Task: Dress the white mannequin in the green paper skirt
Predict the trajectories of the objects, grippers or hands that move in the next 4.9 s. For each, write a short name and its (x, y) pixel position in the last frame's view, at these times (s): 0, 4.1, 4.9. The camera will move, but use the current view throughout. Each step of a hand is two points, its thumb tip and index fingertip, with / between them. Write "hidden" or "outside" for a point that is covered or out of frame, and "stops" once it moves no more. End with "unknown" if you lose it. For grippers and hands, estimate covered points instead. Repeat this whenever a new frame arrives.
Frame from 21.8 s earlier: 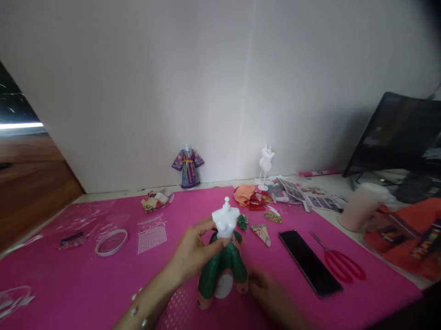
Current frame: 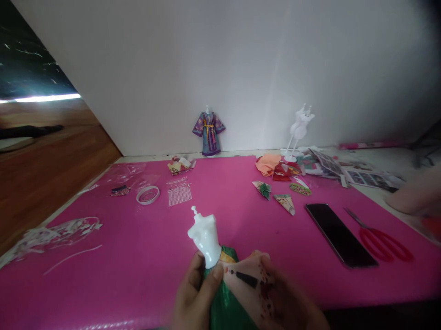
white mannequin: (206, 239) (209, 186) (230, 193)
green paper skirt: (231, 295) (220, 248) (232, 224)
left hand: (225, 258)/(221, 246) (228, 211)/(220, 197) (240, 210)/(232, 199)

